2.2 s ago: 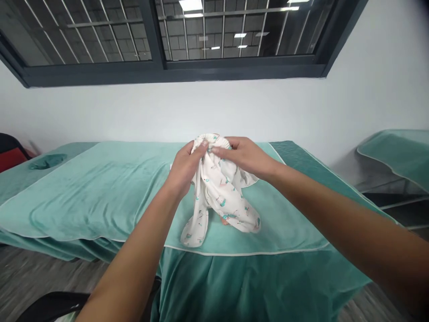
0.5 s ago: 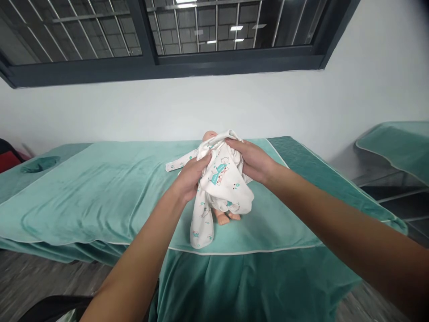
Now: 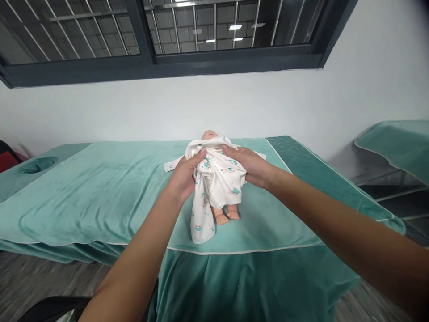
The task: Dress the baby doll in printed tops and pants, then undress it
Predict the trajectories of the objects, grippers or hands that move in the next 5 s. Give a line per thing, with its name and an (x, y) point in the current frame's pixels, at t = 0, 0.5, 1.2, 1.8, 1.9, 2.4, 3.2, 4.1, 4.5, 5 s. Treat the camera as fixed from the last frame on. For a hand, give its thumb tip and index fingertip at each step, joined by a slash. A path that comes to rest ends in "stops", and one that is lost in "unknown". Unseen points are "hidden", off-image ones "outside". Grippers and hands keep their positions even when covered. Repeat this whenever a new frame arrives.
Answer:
white printed baby pants: (216, 182) (216, 182) (220, 198) (226, 226) (228, 227) (226, 219) (229, 207) (223, 187) stops
left hand: (211, 150)/(214, 147) (215, 147)/(224, 149) (227, 175)/(228, 173) (238, 210)/(232, 214) (236, 209)/(233, 214) (240, 198)/(240, 202) (241, 193)/(239, 186) (216, 164)/(220, 170) (211, 157)/(210, 170) (219, 167)/(220, 169)
right hand: (220, 147)/(213, 157) (224, 144)/(219, 147) (233, 172)/(227, 172) (236, 212)/(233, 212) (237, 212)/(236, 214) (242, 198)/(244, 202) (246, 184)/(244, 185) (231, 170)/(228, 165) (215, 174)/(215, 177) (216, 168)/(213, 165)

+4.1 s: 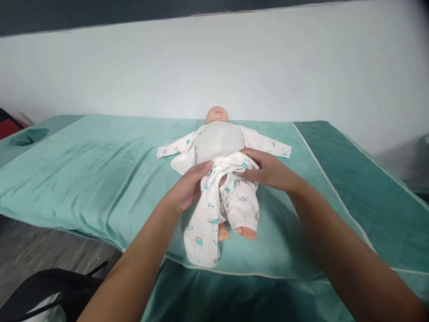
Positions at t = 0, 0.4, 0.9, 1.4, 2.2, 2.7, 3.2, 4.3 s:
white printed baby pants: (223, 200) (222, 200) (220, 200) (223, 199) (227, 195) (229, 210) (243, 233) (230, 225)
left hand: (216, 165)/(221, 172) (211, 150)/(208, 169) (221, 170)/(222, 169) (228, 173)/(224, 162) (222, 173)/(221, 164) (220, 186)/(221, 177) (233, 231)/(227, 233) (205, 223)/(204, 226)
right hand: (238, 174)/(234, 165) (213, 180)/(212, 182) (216, 169)/(212, 162) (216, 166)/(210, 163) (216, 174)/(210, 166) (219, 193)/(209, 184) (225, 206)/(224, 205) (222, 201)/(227, 199)

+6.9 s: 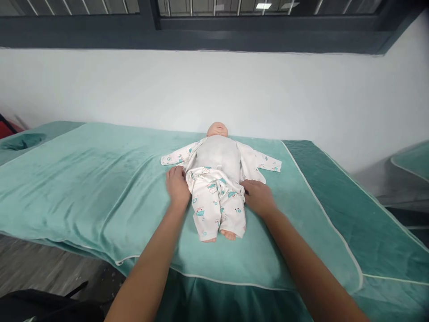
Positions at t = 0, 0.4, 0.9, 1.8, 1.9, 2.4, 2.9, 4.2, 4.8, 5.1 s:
white printed baby pants: (217, 200) (217, 202) (217, 203) (218, 206) (219, 206) (218, 202) (221, 190) stops
left hand: (187, 175)/(189, 173) (182, 163)/(182, 163) (171, 156)/(171, 163) (200, 184)/(198, 184) (199, 187)/(198, 185) (198, 172)/(194, 173) (199, 151)/(195, 153) (200, 156)/(204, 155) (203, 156)/(206, 154) (204, 154)/(207, 153)
right hand: (245, 190)/(243, 194) (241, 184)/(242, 188) (243, 182)/(243, 190) (239, 190)/(243, 188) (239, 191)/(243, 189) (243, 177)/(245, 180) (237, 152)/(241, 155) (230, 163)/(230, 159) stops

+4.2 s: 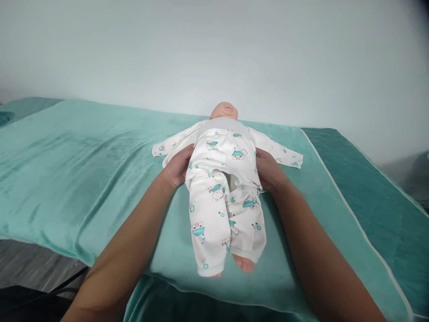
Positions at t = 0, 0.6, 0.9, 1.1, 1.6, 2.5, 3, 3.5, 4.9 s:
left hand: (201, 148)/(206, 146) (204, 148)/(208, 144) (207, 146)/(210, 143) (209, 149)/(211, 146) (207, 157)/(209, 159) (207, 160)/(209, 151) (209, 151)/(206, 149) (198, 147)/(197, 142) (208, 125)/(204, 127)
right hand: (240, 159)/(240, 152) (241, 156)/(237, 149) (241, 158)/(237, 150) (239, 160)/(236, 147) (241, 157)/(238, 145) (237, 157)/(238, 147) (243, 150)/(241, 147) (250, 155)/(251, 148) (238, 127)/(243, 134)

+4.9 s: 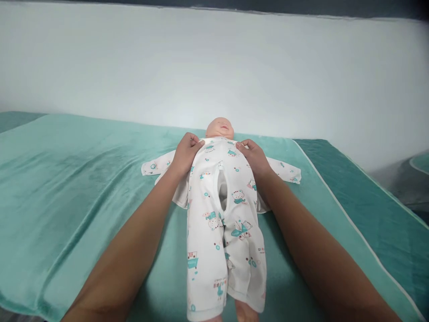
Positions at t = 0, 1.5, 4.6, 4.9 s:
white printed baby pants: (223, 215) (222, 206) (223, 202) (221, 202)
left hand: (204, 143)/(200, 145) (200, 169)/(203, 153) (200, 161)/(207, 159) (187, 172)/(195, 167)
right hand: (236, 144)/(241, 151) (246, 168)/(239, 161) (245, 164)/(240, 164) unknown

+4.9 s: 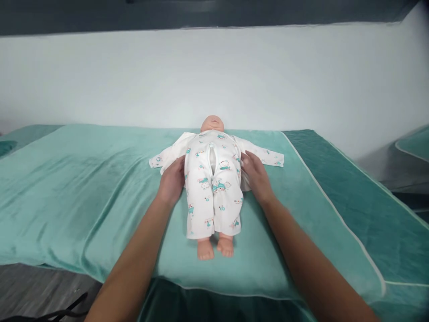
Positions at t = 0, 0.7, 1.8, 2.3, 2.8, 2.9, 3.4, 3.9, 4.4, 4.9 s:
white printed baby pants: (213, 182) (214, 189) (216, 188) (216, 201) (213, 192) (213, 192) (215, 182) (218, 191) stops
baby doll: (213, 159) (214, 168) (214, 168) (214, 168) (214, 168) (214, 168) (215, 157) (215, 161) stops
left hand: (184, 159)/(191, 156) (194, 239)/(192, 236) (228, 240)/(225, 236) (221, 258)/(222, 260) (188, 204)/(194, 189) (194, 204)/(201, 187) (205, 186)/(206, 176) (190, 194)/(195, 197) (176, 182)/(180, 179) (169, 168)/(168, 167)

